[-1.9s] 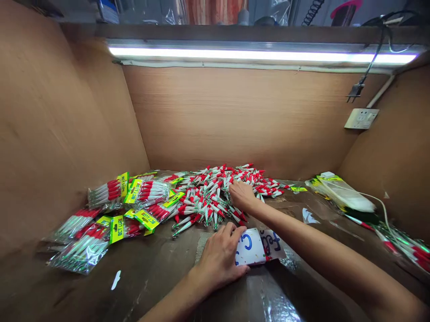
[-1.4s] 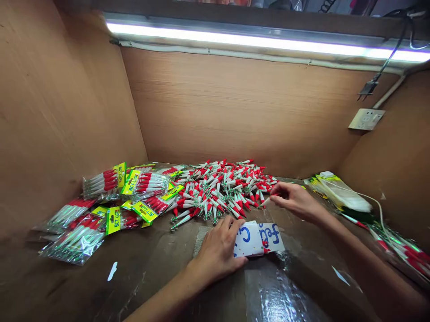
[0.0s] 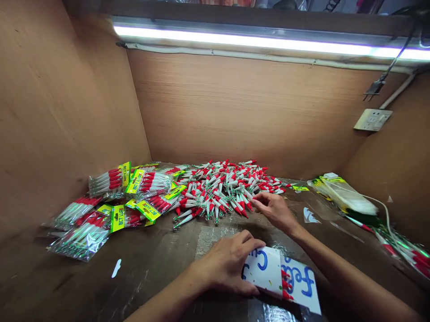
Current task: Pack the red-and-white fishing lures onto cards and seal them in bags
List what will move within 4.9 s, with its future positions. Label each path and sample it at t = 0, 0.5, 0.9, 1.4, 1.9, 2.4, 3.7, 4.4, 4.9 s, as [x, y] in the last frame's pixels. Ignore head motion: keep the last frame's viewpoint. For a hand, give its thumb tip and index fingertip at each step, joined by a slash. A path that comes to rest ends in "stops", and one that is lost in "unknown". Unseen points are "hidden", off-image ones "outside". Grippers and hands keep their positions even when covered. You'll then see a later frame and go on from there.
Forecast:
white card sleeve with blue lettering: [279, 276] [267, 248] [263, 252] [264, 254] [262, 250] [268, 247] stops
red-and-white fishing lure: [250, 198] [274, 238] [271, 243] hidden hidden hidden hidden hidden hidden
red-and-white fishing lure: hidden hidden hidden [239, 179] [263, 191] [279, 233] [268, 235] hidden hidden
left hand: [256, 295]/[267, 246] [250, 268]/[256, 231] [249, 274]/[254, 233] [248, 279]/[252, 234] [246, 271]/[251, 231] [247, 263]/[254, 229] [251, 264]/[258, 233] [251, 261]/[260, 233] [251, 265]/[260, 233]
right hand: [253, 201]/[253, 204] [286, 241]/[283, 241] [272, 236]/[268, 238] [245, 183]/[243, 187] [269, 198]/[263, 196] [292, 235]/[285, 234] [271, 236]/[269, 236] [337, 190]/[341, 187] unknown

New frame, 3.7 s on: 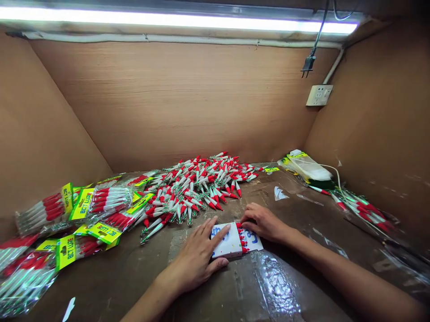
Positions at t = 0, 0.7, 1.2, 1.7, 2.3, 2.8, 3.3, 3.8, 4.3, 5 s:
white card sleeve with blue lettering: [235, 240] [238, 237] [237, 236] [237, 238] [238, 236] [237, 238] [236, 243] [236, 243] [226, 246] [260, 236]
clear bag with yellow header: hidden hidden hidden [303, 154] [285, 157] [279, 176] [253, 174] [213, 220] [199, 203] [220, 244]
left hand: [223, 259]/[228, 227] [225, 255]/[231, 226] [226, 258]/[231, 226] [228, 260]/[230, 226] [226, 257]/[231, 226] [225, 257]/[231, 226] [212, 228]/[210, 201] [208, 217]/[205, 218] [195, 208]/[192, 205] [205, 240]/[204, 211]
right hand: [242, 226]/[240, 226] [298, 167]/[301, 163] unknown

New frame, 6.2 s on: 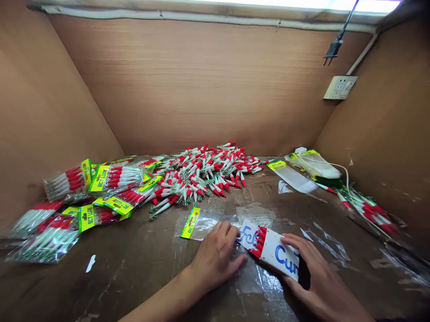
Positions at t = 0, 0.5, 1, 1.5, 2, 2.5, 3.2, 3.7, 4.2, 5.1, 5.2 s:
white card sleeve with blue lettering: [270, 249] [264, 242] [253, 232] [254, 232] [248, 231] [245, 229] [251, 235] [222, 178] [195, 174] [260, 172] [264, 184]
clear bag with yellow header: [208, 226] [206, 228] [204, 225] [205, 227] [203, 229] [208, 226] [211, 228] [236, 214] [214, 199] [230, 251] [230, 251]
left hand: [243, 255]/[240, 240] [228, 235]/[232, 233] [233, 234]/[227, 222] [235, 232]/[237, 235] [241, 244]/[244, 246] [239, 254]/[235, 212] [260, 253]/[257, 219] [224, 174]/[231, 167] [199, 180]/[206, 167] [202, 185]/[231, 187] [203, 185]/[230, 186]
right hand: [292, 275]/[283, 243] [285, 261]/[273, 230] [270, 246]/[258, 219] [270, 247]/[258, 217] [260, 246]/[242, 216] [258, 246]/[246, 220] [260, 252]/[250, 220] [284, 208]/[287, 182] [275, 208]/[273, 187] [263, 155]/[261, 154] [262, 165]/[264, 158]

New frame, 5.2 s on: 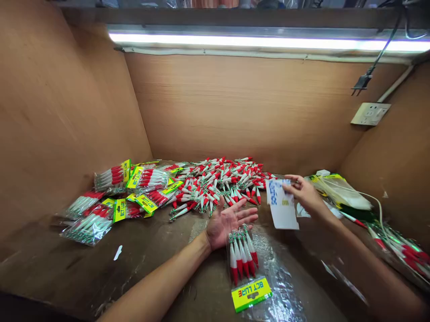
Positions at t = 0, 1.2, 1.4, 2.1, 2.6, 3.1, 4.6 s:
white card sleeve with blue lettering: [282, 203] [293, 207] stops
clear bag with yellow header: [245, 267] [255, 274] [253, 274] [257, 257] [254, 257] [255, 264] [250, 260]
left hand: [223, 195]/[248, 200] [254, 287]/[259, 267] [255, 283]/[258, 258] [255, 222]/[252, 220] [249, 218]/[248, 216] [248, 223]/[250, 229] [251, 215]/[254, 215]
right hand: [283, 184]/[284, 176] [260, 233]/[257, 238] [258, 236]/[259, 240] [264, 222]/[263, 212] [259, 219]/[257, 225] [249, 222]/[242, 219] [313, 271]/[304, 245]

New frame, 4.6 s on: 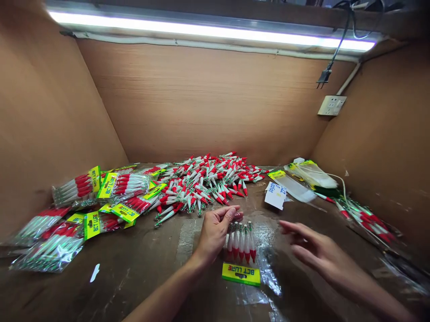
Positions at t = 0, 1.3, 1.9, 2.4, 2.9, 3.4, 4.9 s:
white card sleeve with blue lettering: [275, 195] [275, 195] [275, 195] [275, 195] [275, 195] [275, 195] [235, 234]
clear bag with yellow header: [241, 250] [239, 252] [241, 254] [243, 245] [242, 244] [241, 239] [76, 191]
left hand: [238, 208]/[241, 207] [238, 218]/[239, 221] [232, 222]/[236, 221] [238, 229]/[241, 219] [234, 229]/[240, 223] [236, 226]/[237, 220] [230, 253]/[230, 222]
right hand: [296, 248]/[287, 227] [248, 219]/[246, 221] [250, 221]/[242, 223] [255, 217]/[246, 219] [262, 216]/[252, 220] [251, 223]/[244, 226] [224, 204]/[227, 205]

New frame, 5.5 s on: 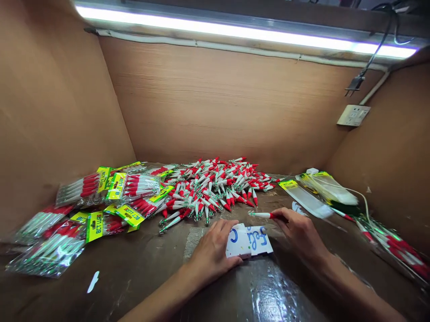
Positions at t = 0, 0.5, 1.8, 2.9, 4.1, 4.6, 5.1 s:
white card sleeve with blue lettering: [247, 241] [245, 238] [247, 250] [244, 237] [245, 235] [248, 242] [248, 245]
red-and-white fishing lure: [263, 215] [264, 232] hidden hidden hidden hidden hidden
red-and-white fishing lure: hidden hidden [220, 176] [255, 237] hidden hidden hidden
red-and-white fishing lure: hidden hidden hidden hidden [263, 225] [254, 230] hidden
left hand: [240, 263]/[241, 225] [238, 256]/[239, 221] [240, 273]/[244, 231] [241, 258]/[244, 219] [240, 255]/[239, 217] [240, 265]/[241, 221] [241, 270]/[241, 222]
right hand: [273, 219]/[270, 219] [276, 234]/[272, 235] [225, 181]/[224, 183] [257, 244]/[255, 248] [274, 225]/[269, 224] [257, 227]/[252, 227] unknown

